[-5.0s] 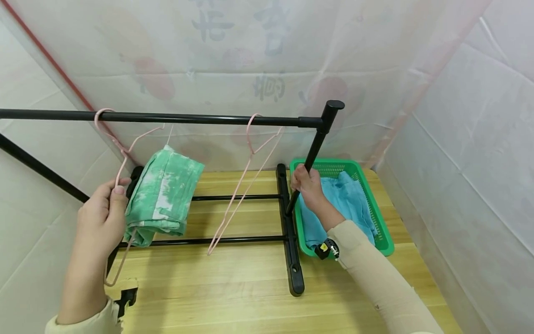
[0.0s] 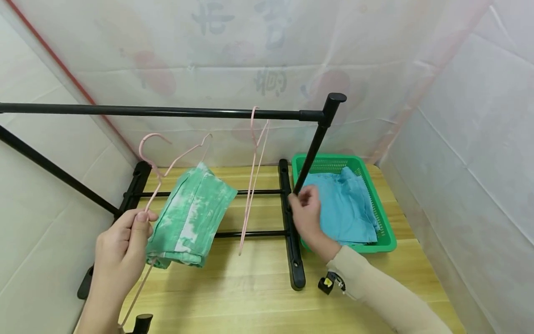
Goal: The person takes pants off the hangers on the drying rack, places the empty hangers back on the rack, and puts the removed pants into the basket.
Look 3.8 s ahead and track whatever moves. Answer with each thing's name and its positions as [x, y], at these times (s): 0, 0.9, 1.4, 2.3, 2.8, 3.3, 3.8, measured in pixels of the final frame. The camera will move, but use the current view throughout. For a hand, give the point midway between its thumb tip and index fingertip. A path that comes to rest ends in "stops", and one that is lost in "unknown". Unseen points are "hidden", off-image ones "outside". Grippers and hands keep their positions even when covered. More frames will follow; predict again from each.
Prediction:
pink wire hanger: [159, 186] [165, 187] [171, 189] [173, 191] [174, 192] [167, 192] [165, 194]
green tie-dye pants: [190, 217] [195, 218] [197, 221] [205, 223] stops
left hand: [149, 219] [155, 221] [160, 223] [164, 220] [164, 221] [158, 221] [158, 221]
right hand: [297, 195] [238, 196] [235, 191] [227, 195] [233, 199] [231, 197] [230, 195]

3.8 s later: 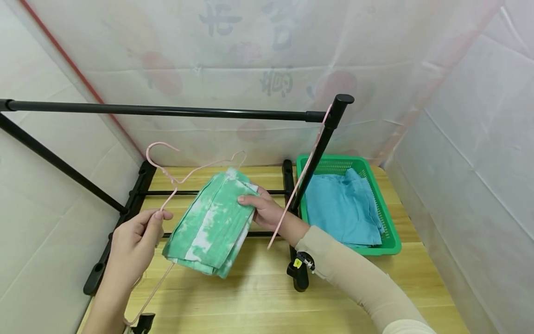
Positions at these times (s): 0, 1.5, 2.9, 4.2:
pink wire hanger: [174, 192] [162, 189] [139, 184] [125, 177]
green tie-dye pants: [212, 223] [210, 219] [216, 208] [277, 238]
left hand: [167, 218] [157, 211] [135, 203] [122, 202]
right hand: [236, 194] [242, 206] [259, 209] [302, 219]

